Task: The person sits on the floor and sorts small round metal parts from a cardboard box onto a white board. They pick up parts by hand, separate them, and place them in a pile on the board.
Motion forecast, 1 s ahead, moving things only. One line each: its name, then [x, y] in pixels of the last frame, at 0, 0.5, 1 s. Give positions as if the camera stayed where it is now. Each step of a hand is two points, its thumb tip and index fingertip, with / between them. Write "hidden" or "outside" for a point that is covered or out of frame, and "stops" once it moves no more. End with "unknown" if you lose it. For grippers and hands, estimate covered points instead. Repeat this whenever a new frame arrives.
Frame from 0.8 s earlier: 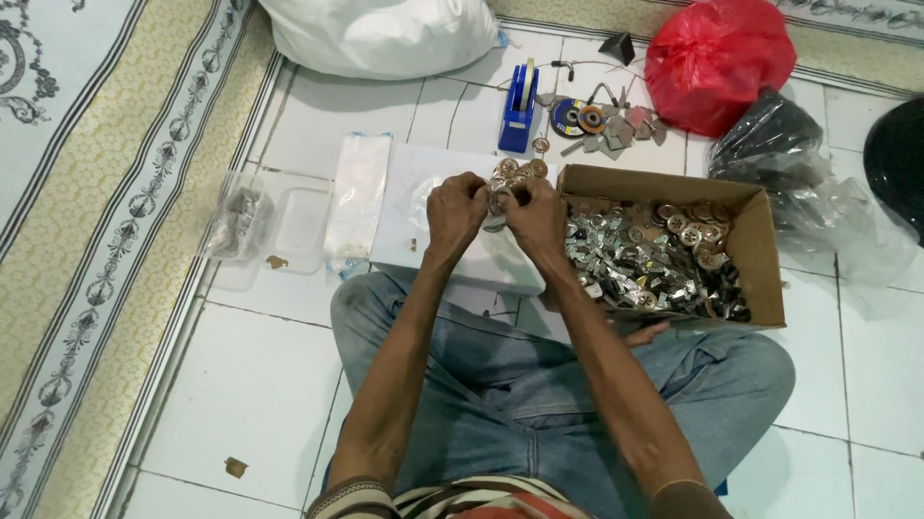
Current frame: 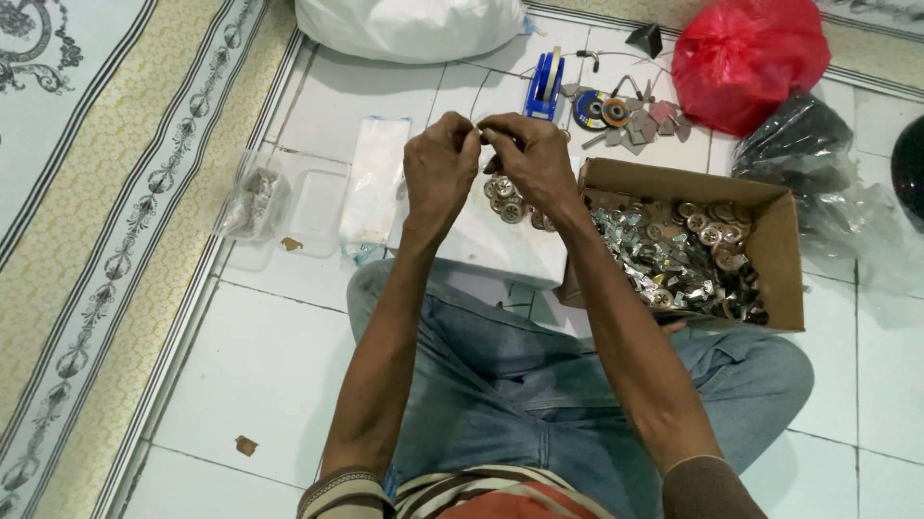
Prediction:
small clear plastic bag: [484, 147] [520, 189] [516, 187]
left hand: [476, 134]/[476, 135] [510, 181]/[506, 182] [503, 180]/[501, 182]
right hand: [488, 133]/[478, 124] [549, 207]/[557, 180] [548, 190]/[551, 183]

